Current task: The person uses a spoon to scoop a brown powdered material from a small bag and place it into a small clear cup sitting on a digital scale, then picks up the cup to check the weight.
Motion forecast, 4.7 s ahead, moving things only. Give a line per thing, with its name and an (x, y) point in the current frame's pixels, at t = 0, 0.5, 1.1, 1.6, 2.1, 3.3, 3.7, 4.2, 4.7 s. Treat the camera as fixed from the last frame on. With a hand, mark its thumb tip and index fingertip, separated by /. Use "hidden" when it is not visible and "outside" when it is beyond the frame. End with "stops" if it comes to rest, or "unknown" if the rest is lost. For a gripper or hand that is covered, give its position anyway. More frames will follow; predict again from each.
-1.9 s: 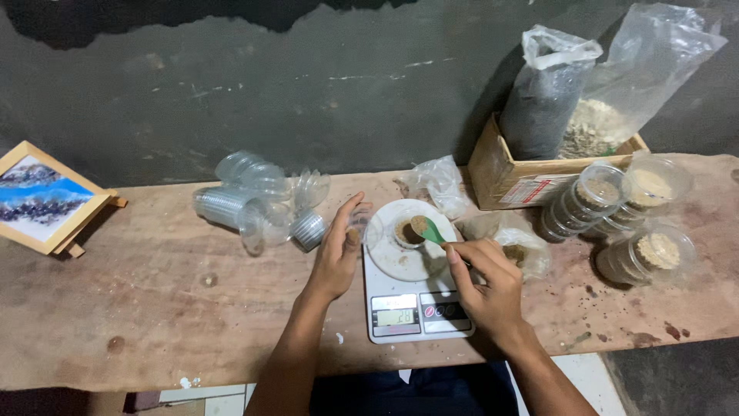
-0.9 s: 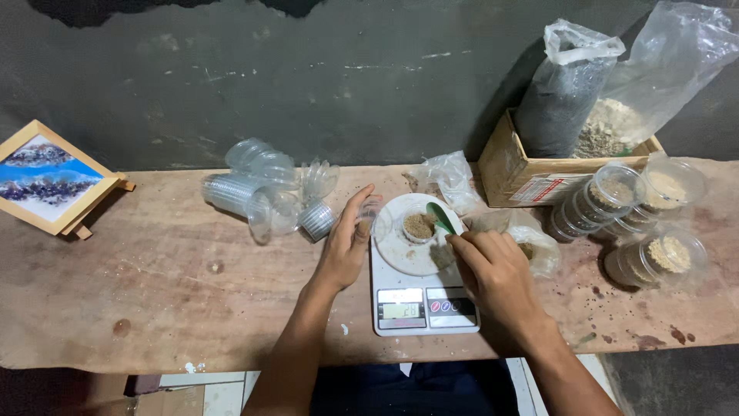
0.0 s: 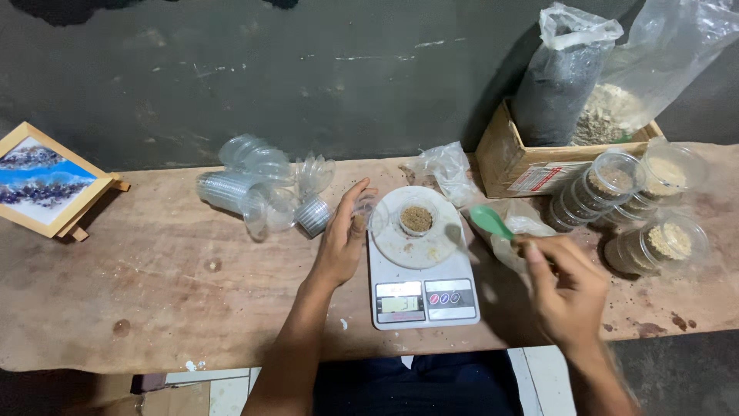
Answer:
green plastic spoon: (498, 228) (538, 253) (533, 251) (530, 253) (527, 244) (527, 248) (532, 249) (542, 261) (496, 230)
right hand: (527, 249)/(517, 242) (572, 264)/(561, 262) (545, 276)/(543, 258) (546, 265)/(547, 269) (539, 268)/(526, 256) (537, 272)/(535, 255) (545, 270)/(540, 256) (567, 286)/(555, 276) (522, 252)/(511, 245)

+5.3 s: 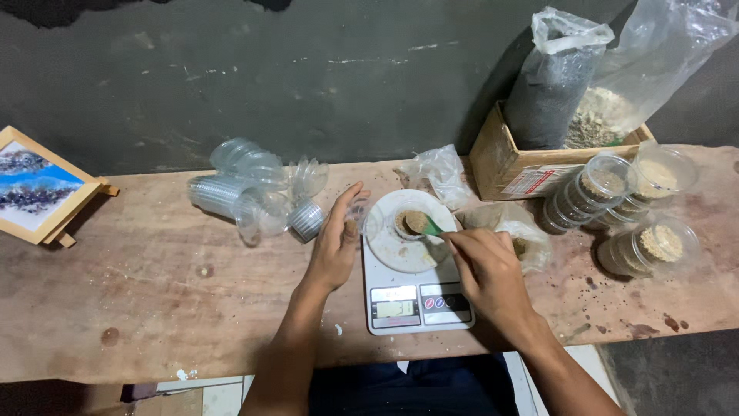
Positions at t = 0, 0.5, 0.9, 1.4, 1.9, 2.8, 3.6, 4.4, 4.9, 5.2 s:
green plastic spoon: (432, 229) (432, 221) (437, 214) (470, 207) (440, 219) (460, 212) (543, 255) (510, 246) (525, 252) (528, 255)
right hand: (452, 248)/(442, 237) (458, 243)/(443, 236) (463, 240)/(446, 231) (495, 226)/(487, 218) (464, 226)/(453, 219) (487, 220)/(479, 214) (585, 270)/(574, 271) (516, 268)/(511, 258) (535, 278)/(535, 261) (547, 277)/(539, 264)

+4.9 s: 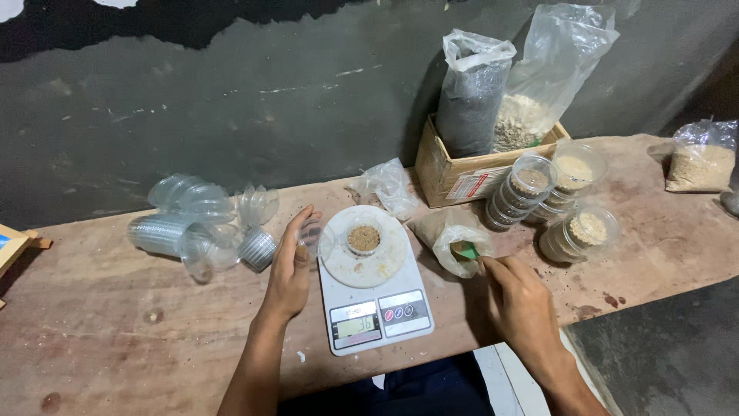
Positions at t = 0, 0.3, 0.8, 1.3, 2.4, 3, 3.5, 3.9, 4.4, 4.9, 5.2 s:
green plastic spoon: (471, 252) (473, 255) (476, 260) (394, 235) (384, 222) (418, 239) (479, 267) (470, 255) (463, 250) (467, 252) (471, 257)
right hand: (482, 276)/(481, 259) (491, 273)/(484, 263) (506, 280)/(496, 275) (413, 248)/(405, 242) (408, 244)/(395, 238) (448, 247)/(438, 245) (511, 267)/(503, 273) (485, 292)/(481, 264) (477, 277)/(472, 256) (481, 273)/(477, 256) (490, 275)/(485, 267)

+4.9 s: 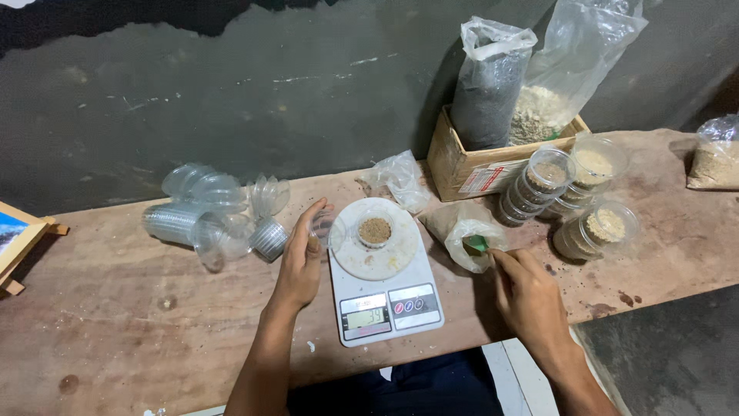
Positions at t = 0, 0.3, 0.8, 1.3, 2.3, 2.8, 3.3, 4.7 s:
green plastic spoon: (480, 246) (484, 252) (454, 242) (381, 223) (391, 219) (396, 229) (385, 225) (382, 228)
right hand: (494, 268)/(491, 251) (503, 270)/(498, 262) (486, 260)/(478, 256) (404, 238)/(395, 233) (415, 229)/(408, 221) (423, 238)/(416, 230) (414, 236)/(400, 230) (407, 238)/(396, 229)

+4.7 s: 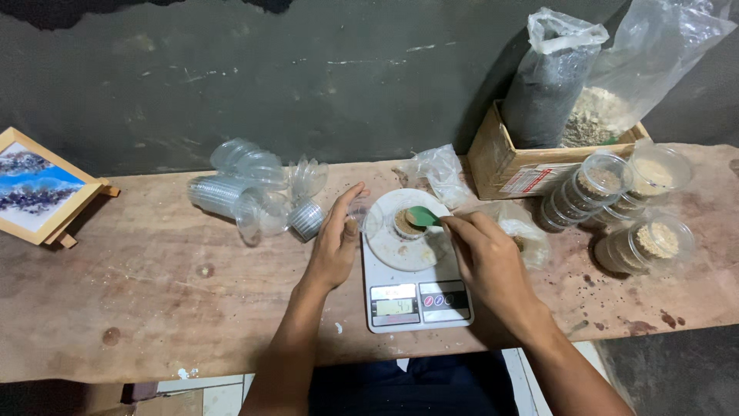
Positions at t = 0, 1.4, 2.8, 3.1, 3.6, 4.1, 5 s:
green plastic spoon: (428, 218) (536, 255) (508, 246) (511, 252) (516, 262) stops
left hand: (352, 219)/(361, 184) (355, 224)/(363, 186) (351, 221)/(356, 204) (361, 226)/(363, 209) (404, 261)/(380, 199) (410, 273)/(408, 211) (373, 231)/(375, 198)
right hand: (448, 232)/(438, 222) (570, 273)/(564, 266) (519, 265)/(516, 263) (506, 253)/(519, 247) (455, 223)/(456, 187) (406, 248)/(427, 193) (393, 238)/(404, 196)

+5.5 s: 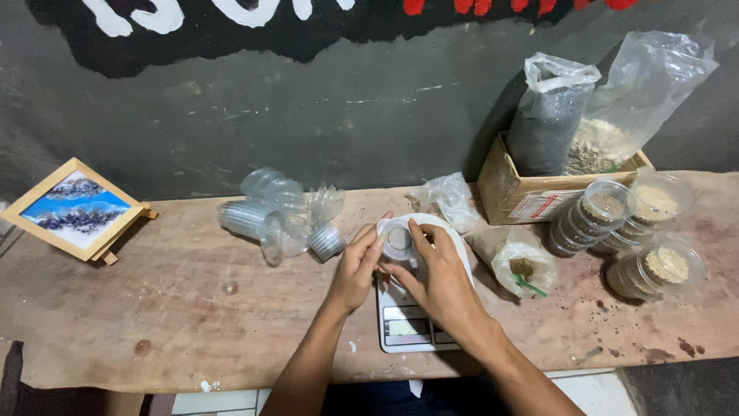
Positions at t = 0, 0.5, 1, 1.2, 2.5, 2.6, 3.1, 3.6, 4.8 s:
small clear cup with hinged lid: (398, 240) (394, 253) (395, 258) (400, 263) (401, 261) (403, 261) (408, 258) (402, 264) (405, 254)
left hand: (382, 240)/(399, 223) (373, 231)/(394, 249) (385, 231)/(392, 267) (396, 235)/(401, 269) (390, 239)/(406, 233) (394, 244)/(406, 234) (420, 279)/(411, 234) (394, 237)/(412, 243) (394, 247)/(402, 231)
right hand: (391, 268)/(411, 222) (410, 244)/(411, 237) (407, 247)/(405, 244) (403, 243)/(399, 240) (407, 239)/(400, 237) (408, 239)/(404, 238) (412, 238)/(410, 238) (409, 246)/(408, 242) (417, 240)/(413, 233)

